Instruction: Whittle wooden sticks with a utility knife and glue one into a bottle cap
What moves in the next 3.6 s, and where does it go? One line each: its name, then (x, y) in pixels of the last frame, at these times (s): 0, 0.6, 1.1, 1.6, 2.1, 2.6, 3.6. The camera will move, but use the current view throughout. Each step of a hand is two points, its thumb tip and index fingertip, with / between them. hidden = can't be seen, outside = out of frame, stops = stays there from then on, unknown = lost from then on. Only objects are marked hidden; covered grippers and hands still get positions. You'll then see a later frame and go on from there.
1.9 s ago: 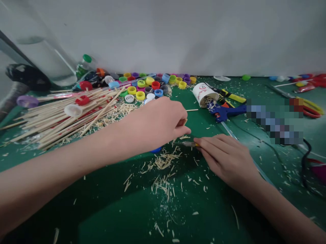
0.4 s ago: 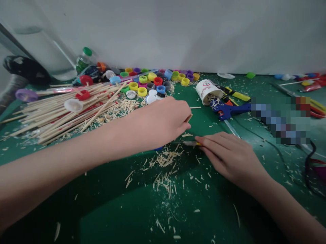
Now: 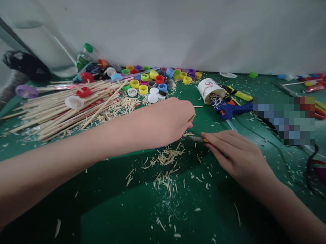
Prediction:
yellow utility knife: (203, 140) (202, 140) (196, 138) (199, 138) (193, 139) (200, 140) (204, 139)
short wooden stick: (192, 119) (195, 121) (197, 123) (191, 117) (192, 123) (183, 122) (182, 123)
left hand: (190, 123)/(178, 131) (194, 125)/(181, 132) (193, 126)/(185, 133) (191, 122)/(181, 127) (190, 126)/(182, 133) (188, 122)/(178, 126) (190, 122)/(174, 124)
right hand: (209, 146)/(200, 136) (207, 146)/(198, 136) (201, 143)/(195, 136) (204, 144)/(198, 136) (200, 142)/(193, 135) (206, 145)/(201, 135) (210, 146)/(201, 136)

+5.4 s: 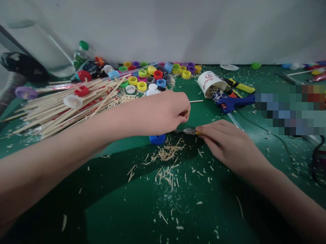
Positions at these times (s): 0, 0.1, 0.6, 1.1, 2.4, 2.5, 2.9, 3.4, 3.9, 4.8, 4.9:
yellow utility knife: (197, 132) (196, 132) (203, 134) (196, 132) (204, 137) (205, 137) (202, 137) (198, 137) (203, 136) stops
left hand: (184, 119)/(180, 124) (185, 120)/(180, 125) (191, 119)/(173, 122) (184, 118)/(177, 122) (189, 121)/(172, 124) (189, 121)/(173, 124) (190, 121)/(175, 126) (185, 122)/(182, 129) (192, 124)/(172, 126) (191, 122)/(166, 126) (191, 122)/(167, 126)
right hand: (202, 137)/(194, 133) (202, 137)/(195, 132) (208, 141)/(201, 133) (201, 137)/(195, 131) (211, 142)/(202, 136) (211, 142)/(204, 136) (207, 143)/(199, 137) (204, 141)/(196, 136) (210, 142)/(201, 135) stops

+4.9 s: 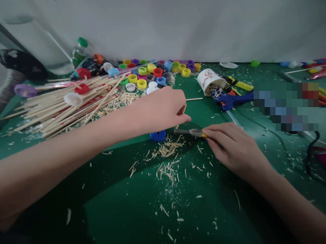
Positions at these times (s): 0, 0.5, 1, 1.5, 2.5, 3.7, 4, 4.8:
yellow utility knife: (202, 134) (201, 134) (195, 131) (203, 132) (196, 129) (192, 130) (200, 130) (192, 128)
left hand: (190, 118)/(167, 123) (191, 118)/(169, 124) (184, 120)/(177, 125) (188, 119)/(176, 122) (185, 122)/(182, 126) (190, 118)/(195, 114) (190, 118)/(183, 114) (188, 115)/(189, 116)
right hand: (208, 139)/(202, 133) (207, 139)/(201, 132) (201, 136)/(195, 131) (208, 136)/(200, 131) (203, 132)/(195, 130) (198, 133)/(192, 131) (206, 134)/(198, 128) (199, 131)/(191, 129)

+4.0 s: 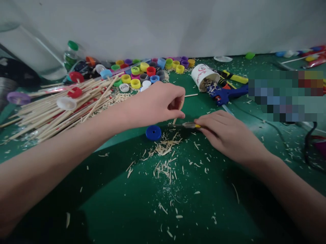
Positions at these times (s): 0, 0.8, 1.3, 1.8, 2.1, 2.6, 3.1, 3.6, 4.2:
yellow utility knife: (196, 126) (188, 124) (195, 125) (197, 124) (197, 126) (195, 125) (189, 125) stops
left hand: (184, 115)/(176, 112) (181, 112)/(183, 113) (184, 112)/(180, 108) (187, 111)/(179, 113) (187, 112)/(176, 113) (188, 115)/(179, 119) (181, 115)/(185, 120) (186, 112)/(186, 110) (186, 114)/(189, 112)
right hand: (201, 129)/(194, 125) (194, 128)/(187, 126) (201, 129)/(193, 123) (202, 129)/(196, 124) (203, 129)/(196, 126) (199, 128)/(194, 127) (196, 127)/(189, 128) (194, 128)/(188, 128) (192, 129)/(186, 129)

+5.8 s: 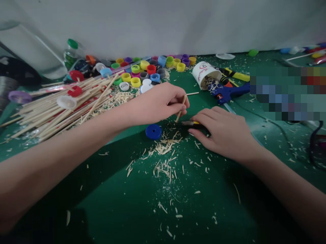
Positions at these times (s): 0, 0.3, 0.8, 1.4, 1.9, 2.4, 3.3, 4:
yellow utility knife: (194, 123) (197, 123) (198, 122) (197, 122) (199, 126) (195, 125) (197, 125) (197, 131)
short wooden stick: (181, 109) (180, 110) (182, 110) (181, 110) (179, 109) (181, 109) (177, 110) (185, 115)
left hand: (188, 108)/(185, 113) (190, 111)/(177, 113) (189, 110)/(180, 114) (187, 109)/(184, 113) (190, 107)/(173, 114) (188, 107)/(177, 115) (187, 106)/(168, 110) (191, 119)/(176, 122)
right hand: (192, 128)/(193, 123) (194, 125)/(195, 124) (196, 124)/(198, 124) (194, 124)/(197, 123) (194, 127)/(200, 129) (191, 126)/(195, 128) (192, 126)/(198, 127) (191, 132)/(197, 134)

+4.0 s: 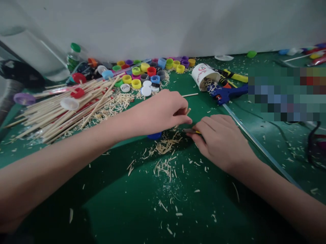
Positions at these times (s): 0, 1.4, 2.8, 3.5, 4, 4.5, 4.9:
short wooden stick: (184, 116) (182, 116) (178, 114) (176, 113) (181, 117) (176, 112) (178, 111)
left hand: (190, 119)/(175, 122) (186, 116)/(180, 123) (185, 113)/(174, 118) (183, 113)/(169, 118) (184, 120)/(176, 124) (185, 114)/(168, 116) (183, 113)/(174, 119)

